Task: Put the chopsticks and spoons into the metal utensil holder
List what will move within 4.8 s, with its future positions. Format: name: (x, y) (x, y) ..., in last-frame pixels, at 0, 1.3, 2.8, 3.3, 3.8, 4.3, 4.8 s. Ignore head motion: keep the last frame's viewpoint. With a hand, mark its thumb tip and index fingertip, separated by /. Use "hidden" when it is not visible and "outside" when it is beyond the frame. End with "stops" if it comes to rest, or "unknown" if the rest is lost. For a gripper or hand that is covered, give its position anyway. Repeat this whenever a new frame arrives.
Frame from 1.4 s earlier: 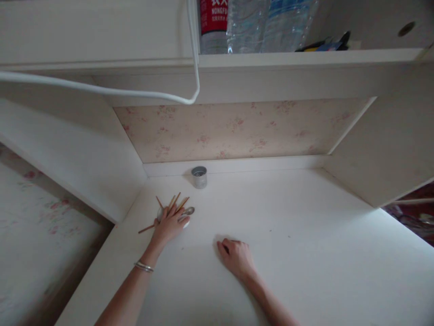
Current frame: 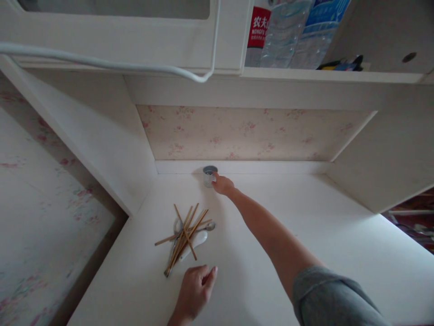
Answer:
metal utensil holder: (210, 176) (238, 215) stops
wooden chopstick: (185, 232) (186, 230) (224, 183) (234, 186) (236, 195) stops
left hand: (216, 268)/(205, 287) (190, 230)/(185, 242) (231, 190)/(227, 185) (238, 186)/(236, 187) (239, 198)/(238, 200) (240, 199)/(239, 201) (238, 203)/(235, 201)
right hand: (213, 182)/(214, 175) (246, 232)/(243, 221) (253, 252)/(249, 246) (254, 252)/(249, 248) (253, 252)/(249, 250) (254, 253)/(248, 253) (254, 253)/(248, 254)

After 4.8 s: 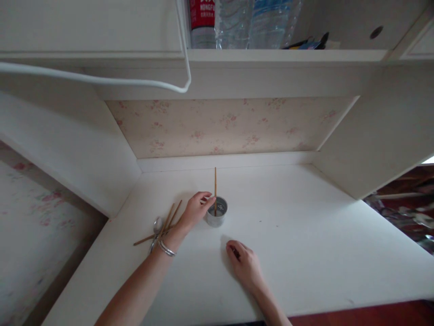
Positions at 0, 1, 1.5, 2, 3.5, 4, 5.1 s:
wooden chopstick: (165, 226) (160, 231) (160, 233) (168, 228) (219, 189) stops
right hand: (230, 247)/(225, 248) (154, 239)/(159, 238) (156, 239)/(158, 239) (164, 224)/(164, 220) (219, 189)/(215, 191) (217, 192)/(214, 194) (236, 217)/(233, 217)

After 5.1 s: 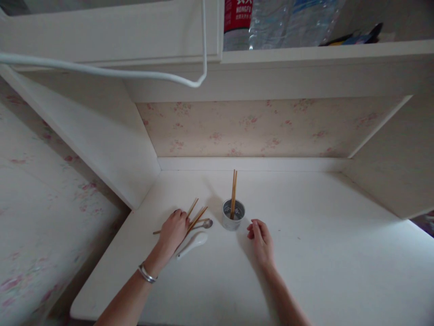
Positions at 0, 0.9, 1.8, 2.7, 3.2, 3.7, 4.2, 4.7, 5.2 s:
wooden chopstick: (183, 225) (215, 167) (232, 192) stops
wooden chopstick: (184, 236) (184, 236) (184, 236) (184, 236) (184, 236) (185, 231) (189, 226) (252, 182) (240, 190)
left hand: (187, 218)/(187, 221) (217, 165)/(216, 164) (232, 192)/(234, 192) (228, 242)/(230, 242) (226, 265)/(234, 263) (225, 260)/(226, 270) (227, 260)/(229, 267) (229, 260)/(232, 264) (228, 260)/(232, 263)
right hand: (254, 222)/(250, 222) (254, 222)/(248, 224) (254, 220)/(248, 224) (257, 225)/(253, 226) (196, 231)/(193, 229) (193, 228)/(191, 226) (198, 221)/(193, 220) (253, 177)/(261, 172) (240, 184)/(238, 184)

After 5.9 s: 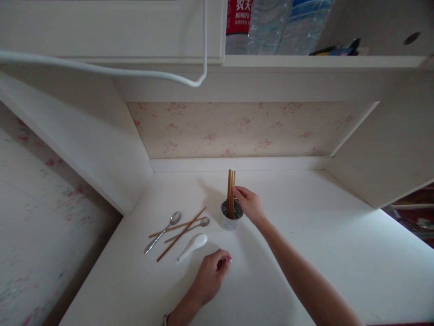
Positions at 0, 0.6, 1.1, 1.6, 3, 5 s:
wooden chopstick: (182, 235) (182, 235) (185, 230) (202, 193) (229, 192) (228, 192)
left hand: (230, 260)/(233, 263) (200, 233)/(202, 234) (185, 231)/(188, 228) (202, 198)/(201, 196) (228, 197)/(228, 199) unknown
right hand: (234, 189)/(231, 189) (244, 215)/(247, 201) unknown

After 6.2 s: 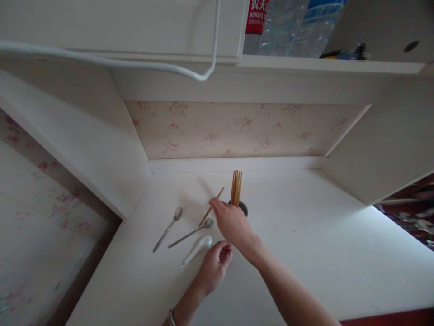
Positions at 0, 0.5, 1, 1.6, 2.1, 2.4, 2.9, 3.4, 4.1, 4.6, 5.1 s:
wooden chopstick: (212, 206) (269, 178) (248, 190) (242, 194) stops
metal spoon with patterned handle: (169, 228) (169, 228) (169, 228) (169, 228) (169, 228) (169, 228) (171, 229) (171, 221) (228, 190) (229, 202) (229, 204)
left hand: (232, 252)/(234, 250) (232, 251)/(233, 249) (234, 251)/(237, 253) (233, 251)/(237, 252) (234, 252)/(238, 252) (235, 252)/(236, 255) (176, 220)/(173, 218) (176, 214)/(177, 217) (231, 186)/(229, 190) (232, 200)/(230, 204) (219, 211)/(217, 210)
right hand: (216, 208)/(211, 206) (275, 175)/(296, 158) (249, 187)/(247, 184) (243, 191)/(240, 188) (247, 193)/(244, 192) (256, 208)/(253, 205) (257, 214)/(253, 213) (257, 214)/(252, 214) stops

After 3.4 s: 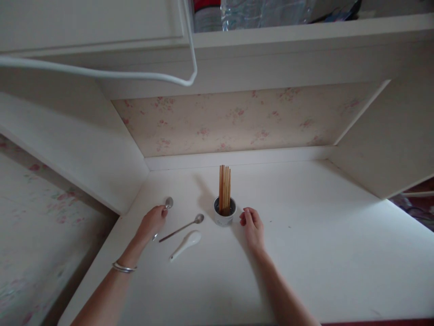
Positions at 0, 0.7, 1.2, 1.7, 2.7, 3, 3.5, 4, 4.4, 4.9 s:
metal spoon with patterned handle: (163, 217) (212, 187) (217, 198) (217, 200) (217, 200) (217, 200) (217, 200) (217, 200) (217, 200) (220, 196)
long thin metal spoon: (182, 228) (182, 228) (182, 228) (182, 228) (182, 224) (185, 223) (237, 216) (238, 196) (233, 201) (234, 200)
white ceramic spoon: (186, 244) (186, 244) (186, 244) (186, 244) (186, 244) (186, 244) (186, 244) (187, 243) (188, 241) (190, 229)
left hand: (166, 210)/(168, 213) (213, 182)/(214, 186) (218, 196)/(217, 200) (204, 208)/(204, 206) (166, 233)/(172, 234) (173, 233)/(177, 238) (201, 248)/(201, 258) (176, 257)/(176, 250) (175, 255)/(179, 251) (182, 238)/(184, 242)
right hand: (246, 210)/(243, 210) (245, 210)/(240, 213) (244, 210)/(240, 213) (245, 211)/(241, 213) (233, 236)/(229, 239) (192, 244)/(189, 243) (231, 213)/(230, 226) (236, 192)/(233, 202) (232, 201)/(229, 199) (227, 207)/(229, 194)

